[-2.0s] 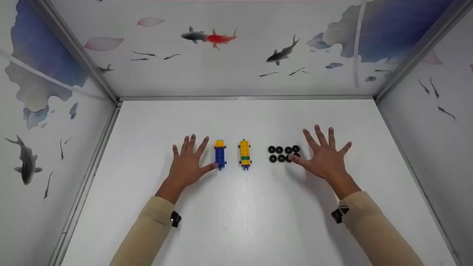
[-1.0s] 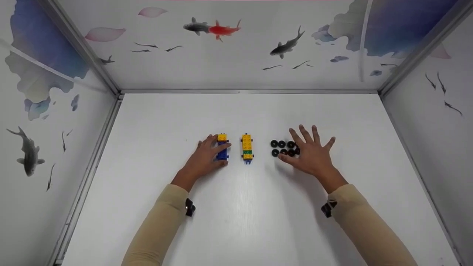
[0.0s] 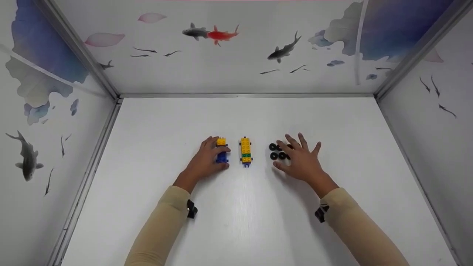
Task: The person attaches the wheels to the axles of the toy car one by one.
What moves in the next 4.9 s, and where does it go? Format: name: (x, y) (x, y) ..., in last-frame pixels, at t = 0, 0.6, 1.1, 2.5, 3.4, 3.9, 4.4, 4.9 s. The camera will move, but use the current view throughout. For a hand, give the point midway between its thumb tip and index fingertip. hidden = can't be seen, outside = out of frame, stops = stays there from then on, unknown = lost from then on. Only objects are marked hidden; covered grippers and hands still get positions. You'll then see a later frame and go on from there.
left hand: (233, 158) (231, 152) (230, 147) (231, 147) (231, 150) (232, 149) (228, 148) (230, 145)

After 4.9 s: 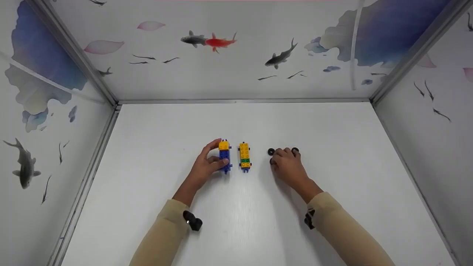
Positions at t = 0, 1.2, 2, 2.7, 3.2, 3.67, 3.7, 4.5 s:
blue and yellow toy car: (224, 156) (225, 157) (226, 158) (228, 159) (231, 159) stops
black toy wheel: (273, 161) (273, 161) (271, 161) (264, 153) (250, 148) (241, 149) stops
right hand: (276, 164) (275, 162) (275, 162) (265, 155) (251, 151) (244, 151) stops

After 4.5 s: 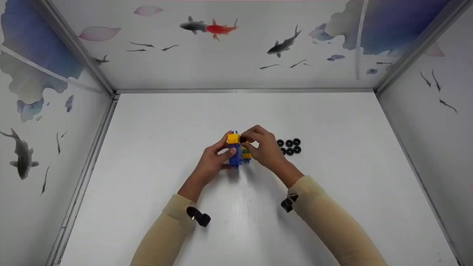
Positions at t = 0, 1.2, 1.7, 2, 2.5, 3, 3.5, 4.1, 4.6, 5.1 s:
black toy wheel: (242, 140) (242, 138) (240, 137) (238, 136) (239, 135) (237, 136) (236, 137) (236, 137) (236, 138) (234, 133)

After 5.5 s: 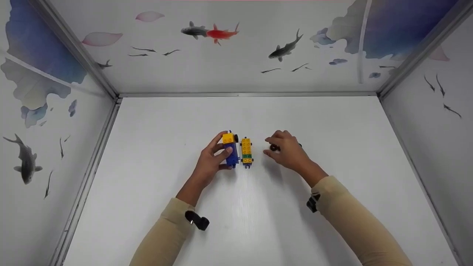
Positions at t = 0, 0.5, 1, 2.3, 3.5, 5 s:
black toy wheel: (283, 156) (283, 156) (283, 157) (274, 152) (257, 153) (248, 162)
right hand: (268, 148) (284, 157) (285, 160) (274, 155) (258, 154) (249, 164)

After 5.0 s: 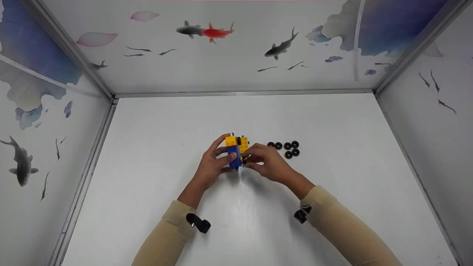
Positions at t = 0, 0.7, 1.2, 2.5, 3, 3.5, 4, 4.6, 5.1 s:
blue and yellow toy car: (233, 151) (233, 152) (233, 152) (234, 152) (238, 152) (241, 153) stops
black toy wheel: (245, 160) (244, 160) (243, 161) (243, 161) (246, 162) (248, 164) (253, 166) (251, 166) (248, 165)
left hand: (236, 144) (236, 145) (237, 145) (238, 144) (241, 145) (244, 146) (249, 149) (248, 152) (244, 151)
right hand: (247, 162) (245, 162) (244, 163) (245, 163) (247, 152) (248, 139) stops

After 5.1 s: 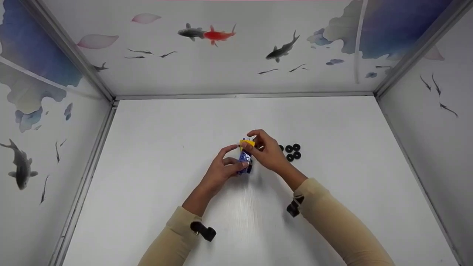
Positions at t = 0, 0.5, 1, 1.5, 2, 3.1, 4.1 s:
black toy wheel: hidden hidden (254, 163) (247, 171) (240, 175) (237, 176) hidden
black toy wheel: (249, 168) (241, 167) (233, 164) hidden hidden hidden hidden
left hand: (246, 154) (239, 151) (235, 148) (236, 147) (239, 147) (244, 147) (248, 158)
right hand: (248, 141) (251, 143) (250, 152) (247, 160) (243, 162) (244, 164) (246, 159)

